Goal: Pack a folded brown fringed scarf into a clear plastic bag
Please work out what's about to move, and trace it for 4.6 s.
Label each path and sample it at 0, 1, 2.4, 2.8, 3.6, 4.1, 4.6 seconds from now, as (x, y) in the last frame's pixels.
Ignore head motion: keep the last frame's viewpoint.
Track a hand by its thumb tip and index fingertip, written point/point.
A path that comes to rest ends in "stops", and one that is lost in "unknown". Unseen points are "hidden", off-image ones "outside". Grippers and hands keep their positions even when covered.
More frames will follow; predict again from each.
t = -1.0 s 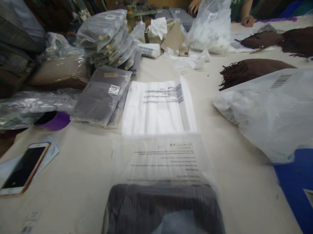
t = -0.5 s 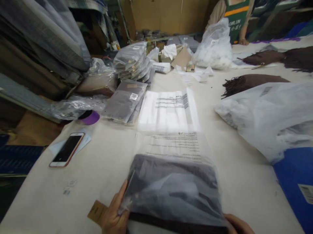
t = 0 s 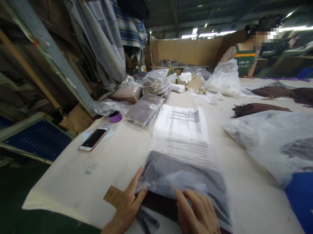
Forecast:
folded brown fringed scarf: (185, 192) (176, 174) (173, 184) (176, 182) (179, 184) stops
clear plastic bag with printed warning: (185, 179) (179, 165) (178, 174) (179, 174) (182, 176) (183, 175) (184, 175)
left hand: (143, 186)/(140, 169) (139, 188)/(140, 180) (126, 228)/(128, 222) (148, 203)/(152, 193) (145, 182)/(150, 176) (148, 182)/(149, 180) unknown

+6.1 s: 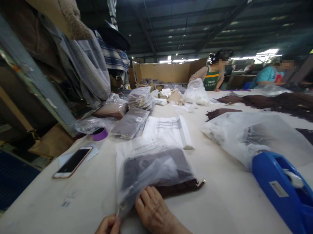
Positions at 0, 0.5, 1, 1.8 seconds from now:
right hand: (139, 203)/(136, 201) (138, 196)/(134, 194) (186, 194)/(179, 187) (200, 173)/(195, 175)

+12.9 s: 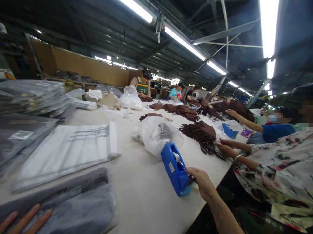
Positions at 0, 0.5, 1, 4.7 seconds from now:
piece of clear tape: hidden (196, 185) (112, 207) hidden
right hand: (185, 167)/(185, 173) (192, 192)/(192, 197) (109, 216)/(114, 222) outside

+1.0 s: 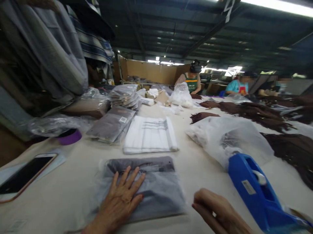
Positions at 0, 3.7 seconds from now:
left hand: (139, 193)/(145, 176) (96, 197)/(101, 176)
right hand: (195, 207)/(198, 215) (114, 174)/(120, 166)

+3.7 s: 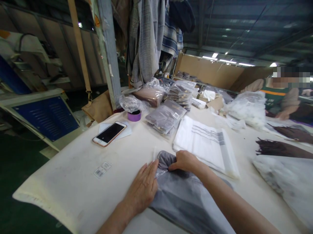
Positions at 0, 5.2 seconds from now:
folded brown fringed scarf: (285, 150) outside
right hand: (170, 168)/(175, 163) outside

